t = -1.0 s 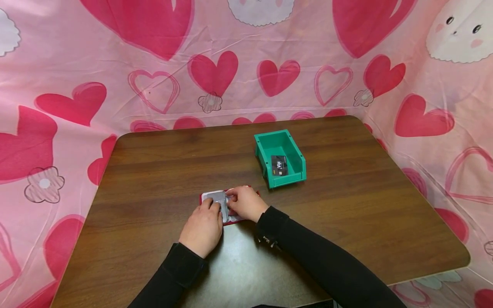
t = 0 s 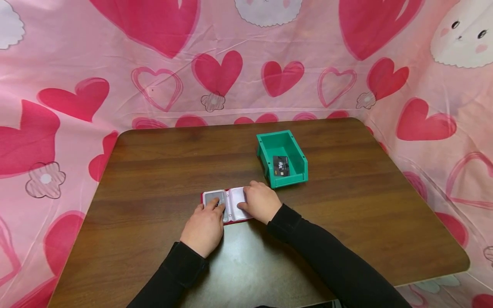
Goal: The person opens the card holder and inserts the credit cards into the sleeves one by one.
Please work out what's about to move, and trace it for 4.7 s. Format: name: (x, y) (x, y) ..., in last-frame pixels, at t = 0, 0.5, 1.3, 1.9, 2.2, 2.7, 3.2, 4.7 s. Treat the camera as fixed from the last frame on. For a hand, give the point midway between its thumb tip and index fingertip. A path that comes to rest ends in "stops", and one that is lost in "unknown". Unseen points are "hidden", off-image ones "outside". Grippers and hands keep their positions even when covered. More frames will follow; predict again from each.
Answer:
left hand: (220, 213) (220, 212) (220, 212) (214, 212) (205, 208) (218, 211) (232, 219) (234, 220)
right hand: (238, 203) (237, 204) (236, 184) (228, 202) (227, 204) (228, 200) (232, 197) (276, 167)

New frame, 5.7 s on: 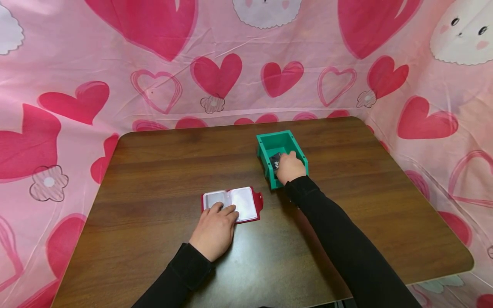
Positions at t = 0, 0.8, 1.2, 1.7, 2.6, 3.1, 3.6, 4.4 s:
black VIP card: (277, 163) (283, 158) (272, 157) (243, 189) (234, 201) (230, 202) (224, 204) (230, 203)
left hand: (234, 221) (234, 221) (234, 221) (227, 216) (219, 215) (219, 210) (213, 201) (220, 203)
right hand: (277, 165) (286, 148) (272, 148) (241, 181) (233, 194) (229, 194) (233, 192) (241, 196)

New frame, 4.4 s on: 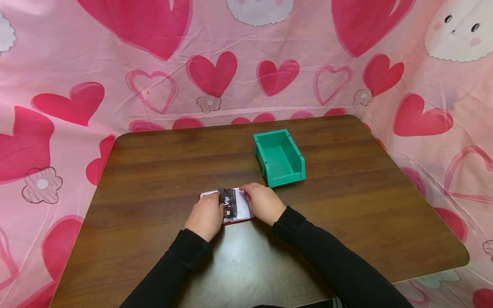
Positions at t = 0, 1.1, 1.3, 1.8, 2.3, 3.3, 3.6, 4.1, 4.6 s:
red card holder: (227, 207) (227, 207) (226, 207) (227, 208) (230, 206) (243, 203) (243, 202) (240, 202) hidden
black VIP card: (227, 203) (240, 204) (240, 204) (241, 204) (241, 204) hidden hidden hidden hidden
left hand: (217, 202) (224, 196) (209, 192) (204, 192) (208, 179) (242, 207) stops
right hand: (239, 195) (238, 203) (238, 205) (238, 205) (245, 201) (255, 202) (251, 201) (247, 203) unknown

